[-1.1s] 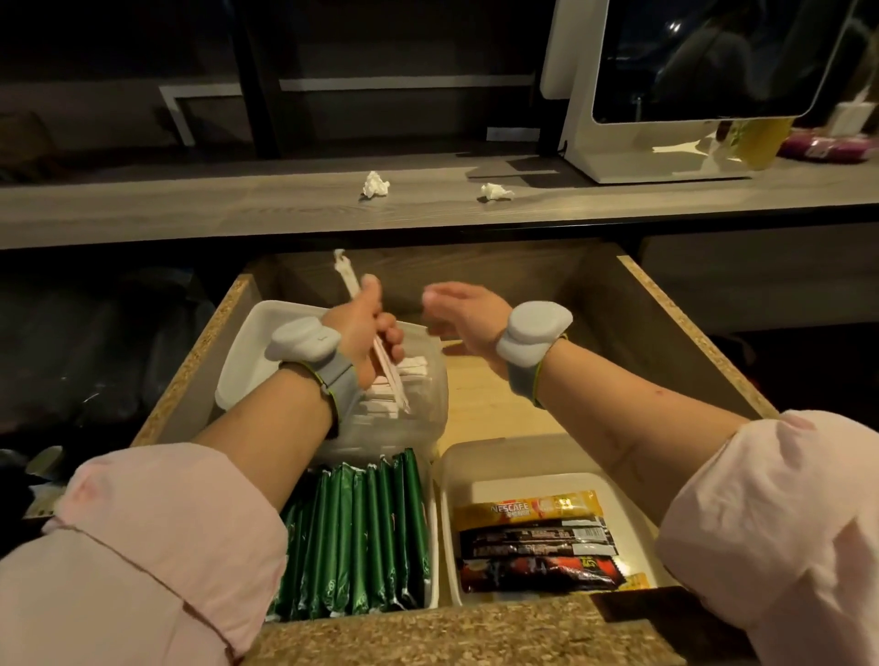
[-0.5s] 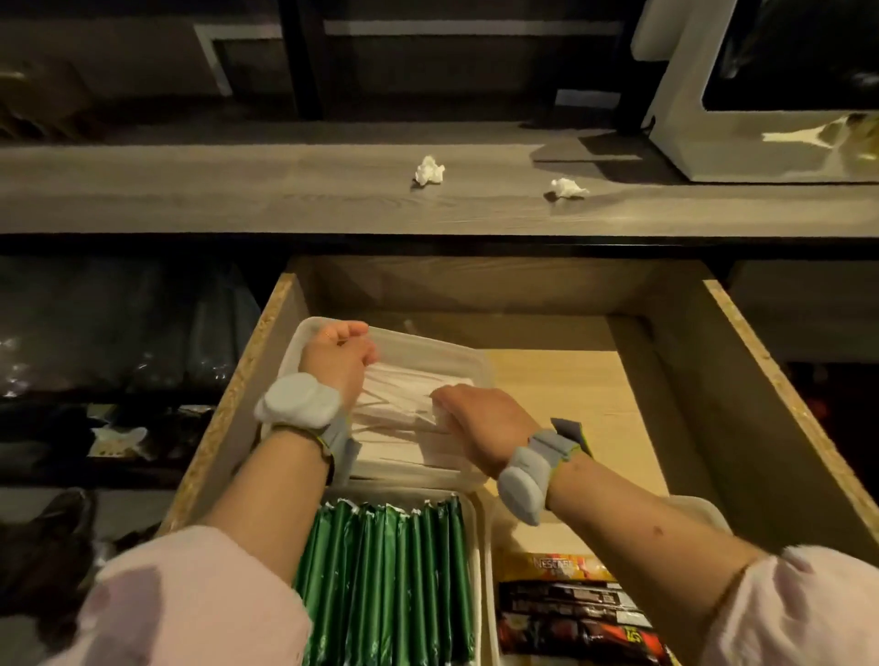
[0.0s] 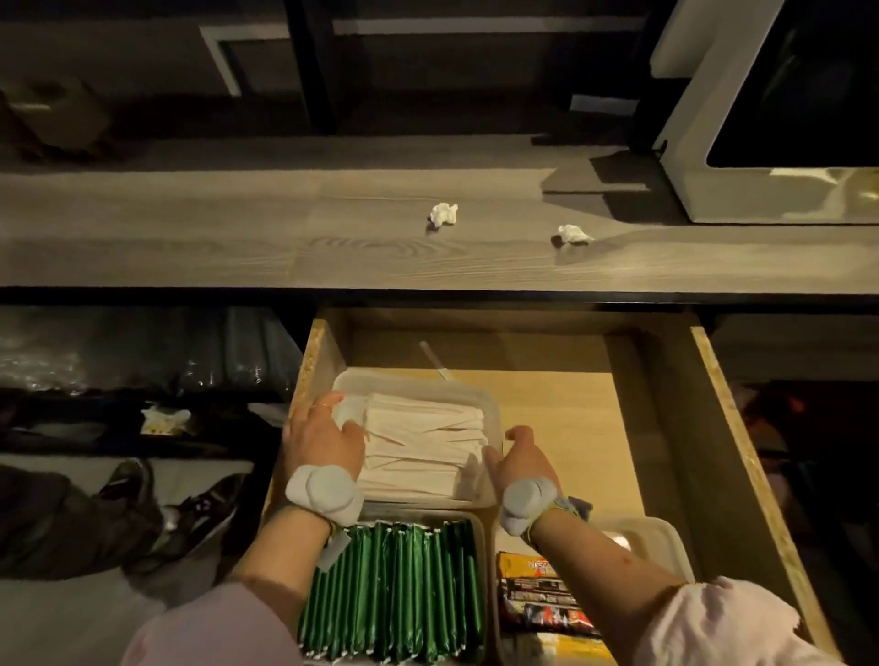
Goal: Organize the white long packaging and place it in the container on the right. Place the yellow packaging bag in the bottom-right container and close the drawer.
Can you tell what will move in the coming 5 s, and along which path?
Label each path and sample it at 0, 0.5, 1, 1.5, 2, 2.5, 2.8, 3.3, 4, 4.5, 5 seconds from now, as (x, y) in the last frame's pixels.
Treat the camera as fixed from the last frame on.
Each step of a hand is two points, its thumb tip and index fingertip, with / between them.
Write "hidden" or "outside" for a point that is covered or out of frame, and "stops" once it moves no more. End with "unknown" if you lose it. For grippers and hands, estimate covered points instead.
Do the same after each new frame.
plastic container of white wrapped sticks: (415, 439) (483, 422) (584, 431) (569, 447) (580, 451) stops
yellow coffee sachet: hidden hidden (422, 404) (422, 404) (422, 404) (426, 386) (457, 390) (494, 453) (556, 561) stops
white paper-wrapped stick: (437, 361) (437, 361) (437, 361) (437, 361) (437, 361) (437, 373) (437, 383) (420, 377) (398, 370) (388, 373) (382, 369)
left hand: (344, 423)/(341, 395) (408, 408)/(409, 379) (512, 432)/(512, 419) (454, 403)/(470, 396) (411, 410)/(429, 397) (414, 406)/(428, 392) (445, 403)/(450, 397) unknown
right hand: (487, 445)/(506, 435) (580, 448)/(583, 446) (678, 438)/(685, 443) (562, 386)/(558, 376) (455, 376)/(456, 371) (465, 375)/(465, 384) (481, 404)/(485, 410) unknown

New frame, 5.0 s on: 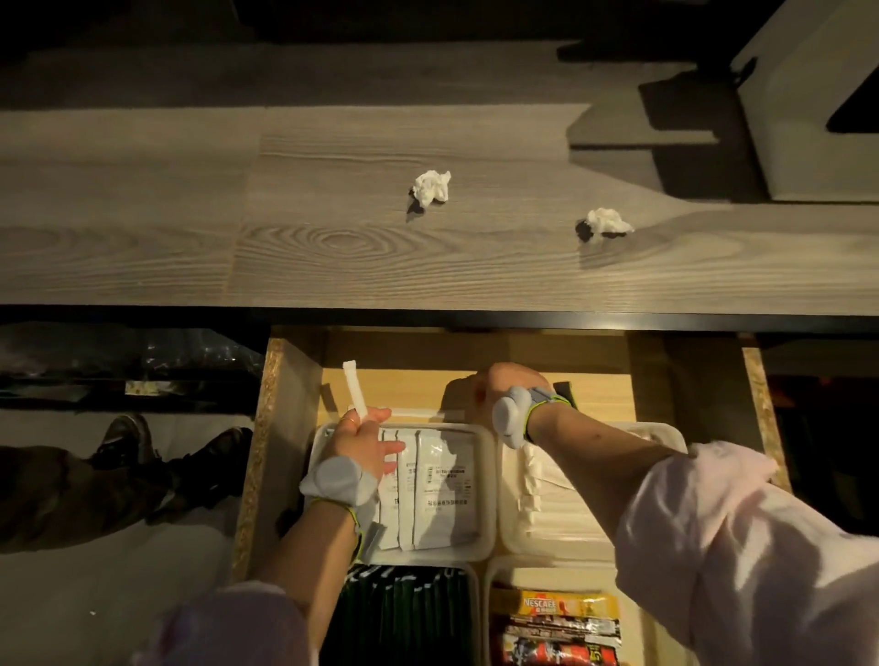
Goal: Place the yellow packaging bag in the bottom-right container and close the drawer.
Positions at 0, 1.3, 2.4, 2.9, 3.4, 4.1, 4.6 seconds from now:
white paper-wrapped stick: (358, 401) (485, 435) hidden hidden hidden hidden hidden
white paper-wrapped stick: (429, 415) (510, 447) hidden hidden hidden hidden hidden
wooden drawer: (511, 515) (511, 515) (511, 515) (501, 566) (500, 478) (502, 368) (496, 359)
left hand: (373, 415)/(390, 408) (524, 443)/(532, 437) outside outside (480, 599)/(450, 587) (430, 410)/(433, 407) (452, 339)/(435, 370)
right hand: (488, 400)/(489, 408) (523, 482)/(522, 486) outside outside (511, 616)/(529, 590) (513, 405)/(526, 308) (514, 348)/(523, 313)

